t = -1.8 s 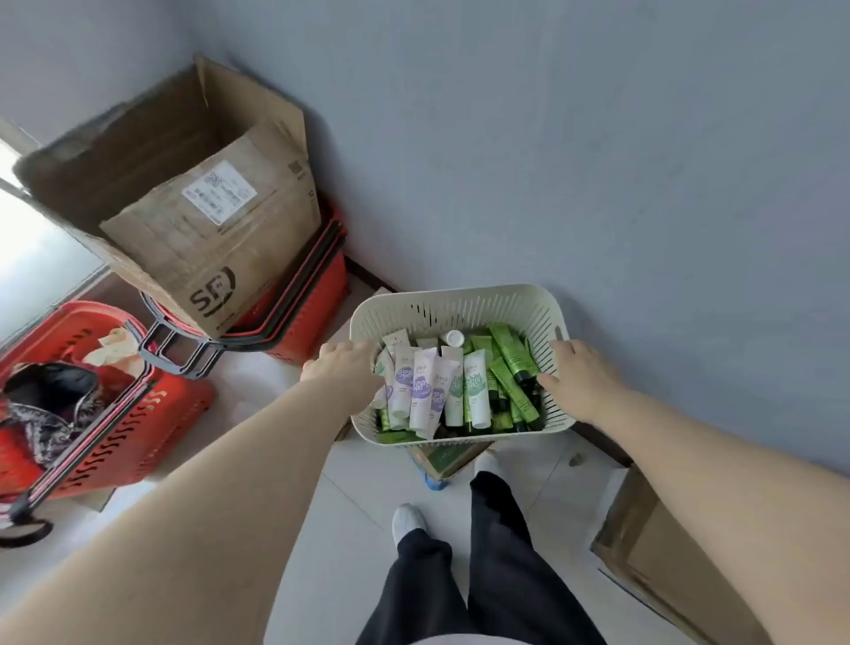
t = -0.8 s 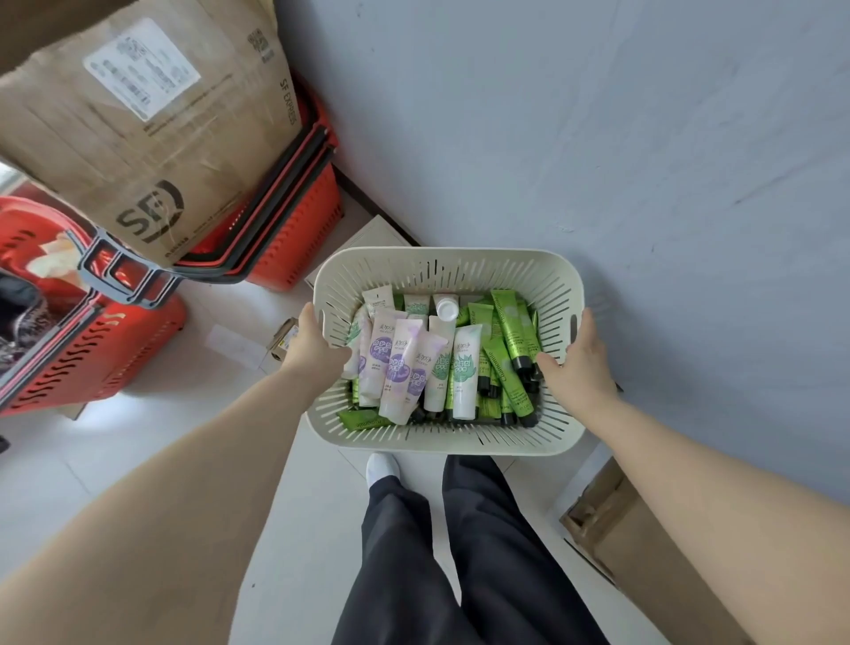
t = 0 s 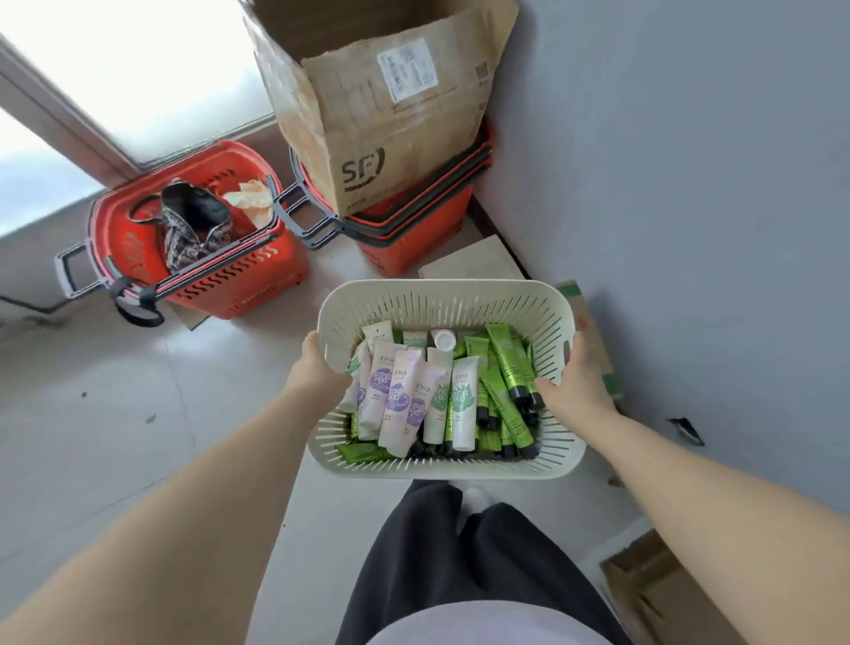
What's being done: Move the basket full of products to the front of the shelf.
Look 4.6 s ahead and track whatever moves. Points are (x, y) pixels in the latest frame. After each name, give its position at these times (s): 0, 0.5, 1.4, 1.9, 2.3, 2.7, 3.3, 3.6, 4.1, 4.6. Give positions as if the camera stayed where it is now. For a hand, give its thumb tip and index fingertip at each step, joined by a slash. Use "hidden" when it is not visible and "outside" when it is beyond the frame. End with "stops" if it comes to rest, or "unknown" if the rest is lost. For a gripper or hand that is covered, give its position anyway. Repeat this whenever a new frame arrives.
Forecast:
pale slotted plastic basket: (446, 379) (318, 534) outside outside outside hidden hidden hidden hidden outside
left hand: (343, 378)/(329, 343) outside/(137, 635) outside unknown
right hand: (539, 380)/(567, 334) (400, 486)/(401, 414) outside outside outside unknown

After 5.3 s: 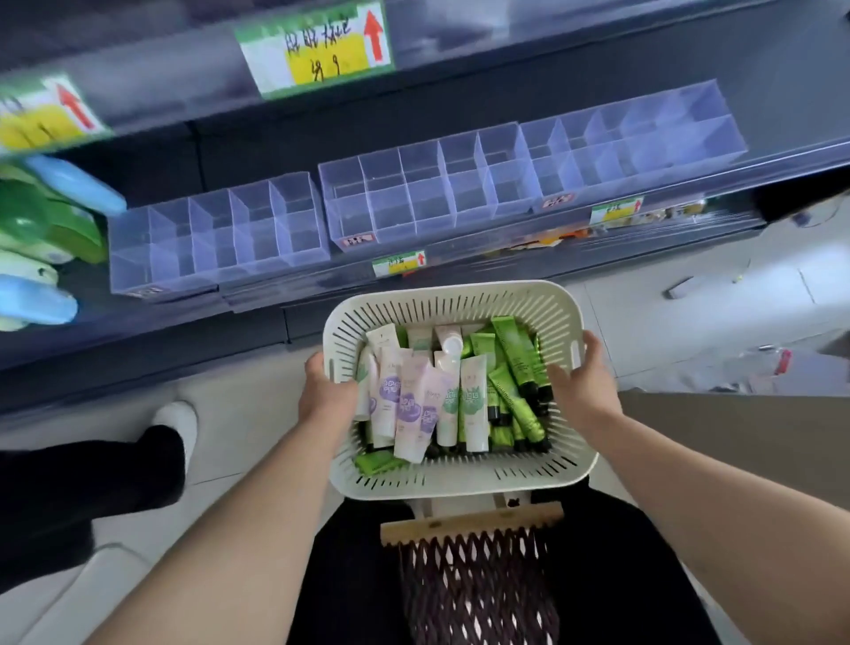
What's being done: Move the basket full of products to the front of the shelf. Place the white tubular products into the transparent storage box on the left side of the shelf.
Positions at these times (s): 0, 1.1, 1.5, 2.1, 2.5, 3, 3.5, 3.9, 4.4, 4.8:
pale slotted plastic basket: (458, 390) (463, 370) stops
transparent divided storage box: (216, 237) (216, 237) (216, 237) (216, 237) (216, 237) (216, 237) (216, 237) (223, 238) (259, 235) (304, 231)
transparent divided storage box: (428, 185) (428, 185) (428, 185) (428, 185) (428, 185) (428, 185) (428, 185) (435, 189) (466, 184) (504, 178)
transparent divided storage box: (631, 144) (631, 144) (631, 144) (631, 144) (631, 144) (631, 144) (631, 144) (631, 144) (633, 148) (674, 140)
left hand: (350, 378)/(329, 354) (409, 324)/(412, 297) (397, 347)/(407, 323) (405, 285)/(424, 278) (357, 270)/(379, 250) (416, 288)/(428, 268) (325, 267)/(315, 226) (319, 282)/(309, 238) (354, 266)/(355, 221) (401, 262)/(401, 216)
right hand: (556, 366)/(583, 331) (529, 352)/(523, 307) (502, 349)/(491, 313) (468, 287)/(464, 243) (454, 279)/(445, 230) (479, 304)/(473, 257) (424, 256)/(407, 210) (423, 264)/(403, 213) (456, 262)/(441, 209) (473, 251)/(485, 203)

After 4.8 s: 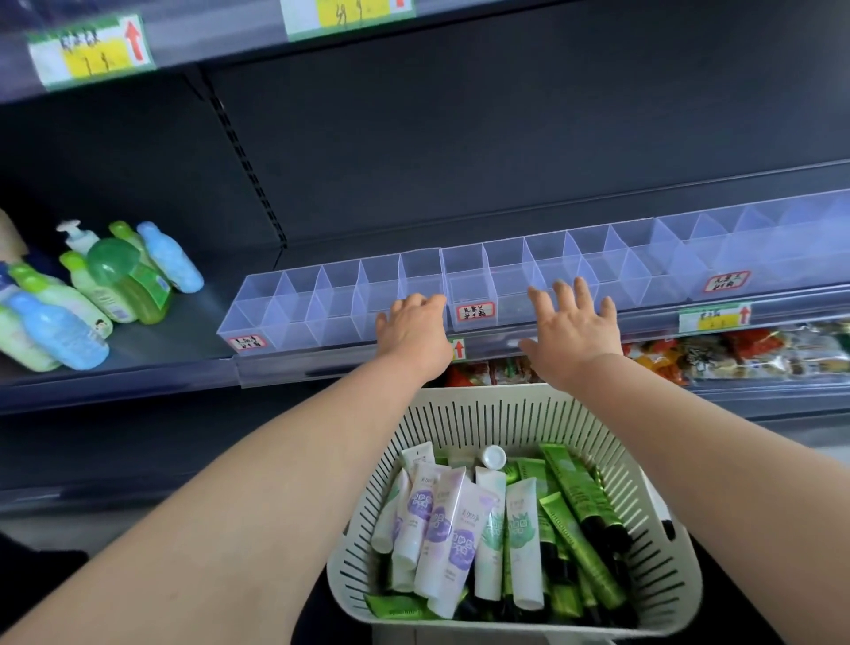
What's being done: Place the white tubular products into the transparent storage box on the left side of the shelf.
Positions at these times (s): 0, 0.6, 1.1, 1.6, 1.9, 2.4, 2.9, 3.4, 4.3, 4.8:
transparent divided storage box: (770, 246) (737, 249) stops
white tube with purple label: (440, 529) (440, 529) (440, 529) (431, 549) (430, 548) (395, 444) (380, 297) (348, 213) (369, 248) (355, 251)
white tube with purple label: (464, 547) (464, 547) (464, 547) (465, 553) (469, 539) (472, 396) (464, 284) (418, 223) (421, 245) (425, 239)
left hand: (432, 337)/(439, 288) (427, 392)/(447, 370) (412, 476)/(433, 453) (451, 484)/(453, 481) (439, 484)/(435, 485) (380, 383)/(373, 397) (328, 256)/(339, 268) (304, 189)/(315, 198) (347, 212)/(349, 196) (383, 294)/(398, 274)
right hand: (521, 333)/(535, 278) (506, 424)/(497, 403) (474, 481)/(477, 467) (479, 502)/(483, 504) (475, 487)/(474, 480) (483, 356)/(481, 353) (482, 239)/(471, 234) (432, 192)/(425, 184) (427, 210)/(425, 188) (465, 319)/(447, 300)

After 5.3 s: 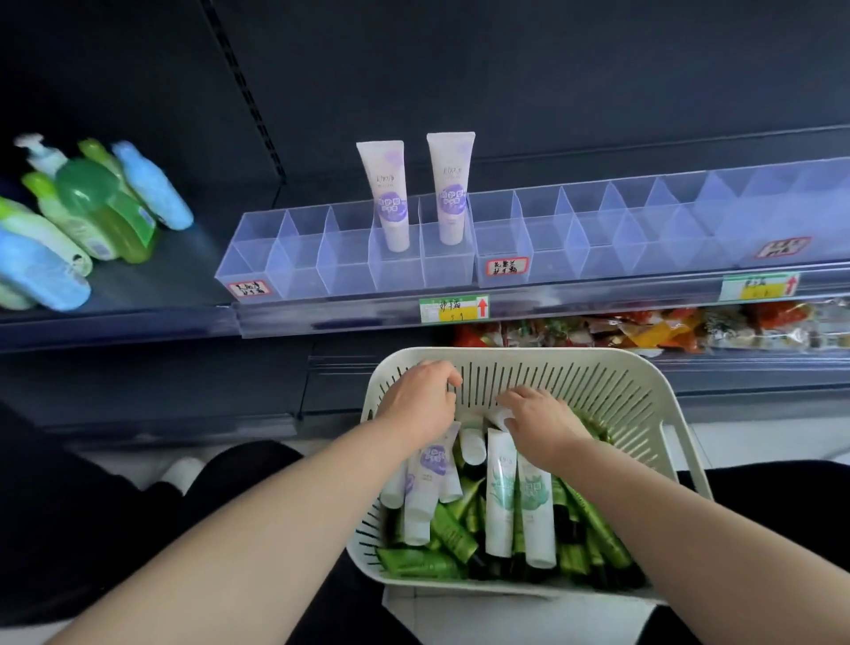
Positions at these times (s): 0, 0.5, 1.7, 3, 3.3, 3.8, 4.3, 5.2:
white tube with purple label: (428, 476) (430, 478) (439, 479) (267, 215) (240, 172) (286, 198) stops
white tube with purple label: (501, 418) (498, 418) (512, 476) (344, 223) (315, 167) (325, 199) (333, 205) (333, 205)
left hand: (448, 383)/(459, 374) (440, 422)/(448, 408) (442, 458)/(435, 418) (201, 186)/(226, 170) (178, 141)/(204, 128) (247, 156)/(267, 149) (249, 155)/(264, 123) (426, 320)/(439, 300)
right hand: (512, 415)/(496, 397) (512, 447)/(511, 433) (497, 436)/(507, 408) (369, 180)/(347, 172) (338, 146)/(319, 127) (347, 185)/(323, 143) (348, 176)/(316, 129) (510, 380)/(487, 342)

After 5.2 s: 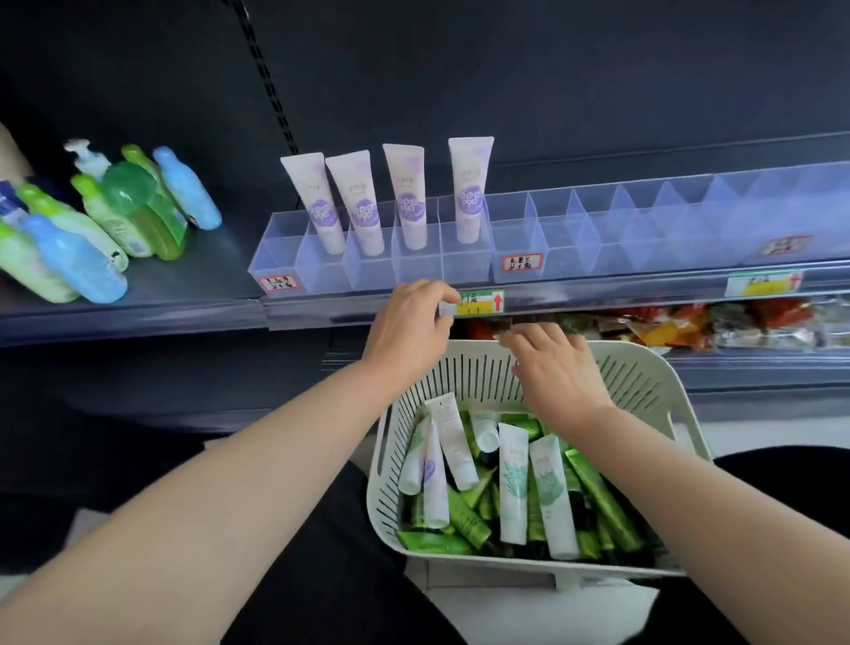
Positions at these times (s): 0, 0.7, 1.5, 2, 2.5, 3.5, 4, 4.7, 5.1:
white tube with purple label: (433, 475) (433, 475) (437, 495) (464, 493) (444, 404) (275, 196) stops
white tube with green label: (513, 481) (513, 481) (513, 481) (516, 483) (506, 429) (313, 188) (290, 195) (264, 231) (264, 234)
left hand: (445, 311)/(457, 293) (430, 435)/(439, 423) (427, 433)/(436, 423) (454, 446)/(458, 438) (432, 361)/(443, 361) (243, 161)/(259, 158) (223, 166)/(231, 140) (191, 206)/(196, 186) (193, 201)/(201, 181)
right hand: (523, 369)/(502, 333) (538, 449)/(501, 410) (531, 448)/(504, 410) (522, 433)/(506, 414) (511, 392)/(494, 380) (325, 149)/(307, 139) (297, 155)/(276, 143) (259, 191)/(244, 183) (277, 196)/(263, 172)

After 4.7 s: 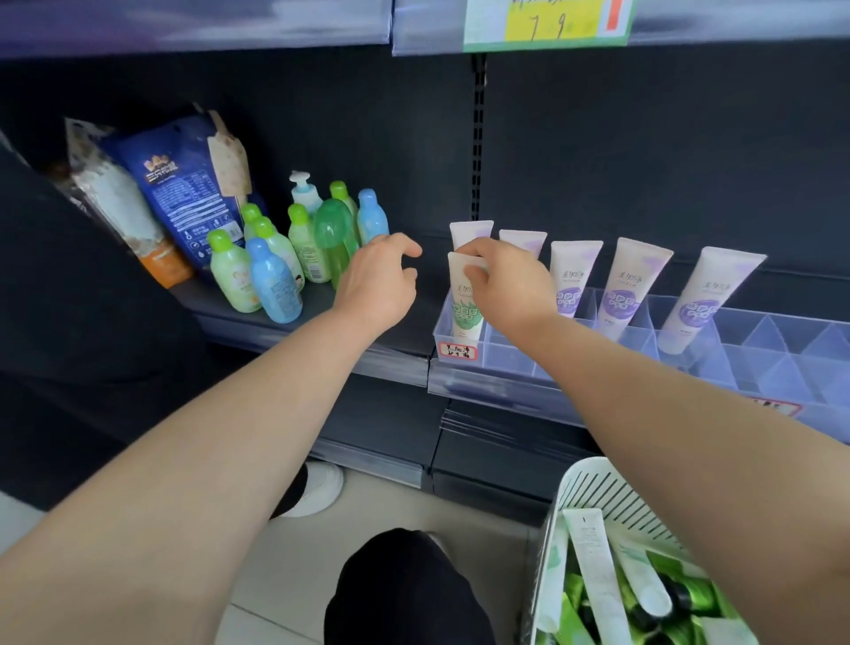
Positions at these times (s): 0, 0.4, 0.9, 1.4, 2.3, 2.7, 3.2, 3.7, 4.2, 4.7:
white tube with green label: (724, 633) (724, 633) (724, 633) (724, 633) outside outside outside outside (795, 533) (662, 327)
white tube with green label: (641, 575) (641, 575) (641, 575) (641, 575) (642, 580) (633, 591) (636, 624) (646, 589) (619, 442) (533, 308)
left hand: (409, 264)/(416, 245) (422, 265)/(432, 246) (579, 373)/(602, 357) (669, 544)/(676, 530) outside (643, 605)/(623, 525) outside/(623, 538) (663, 555)/(656, 540) (629, 413)/(643, 397) (537, 267)/(553, 253)
right hand: (479, 263)/(462, 251) (502, 275)/(490, 247) (678, 445)/(655, 416) (760, 614)/(730, 580) (761, 626)/(726, 573) (774, 625)/(730, 569) (755, 624)/(724, 575) (790, 626)/(751, 593) (814, 481)/(789, 462) (696, 277)/(673, 269)

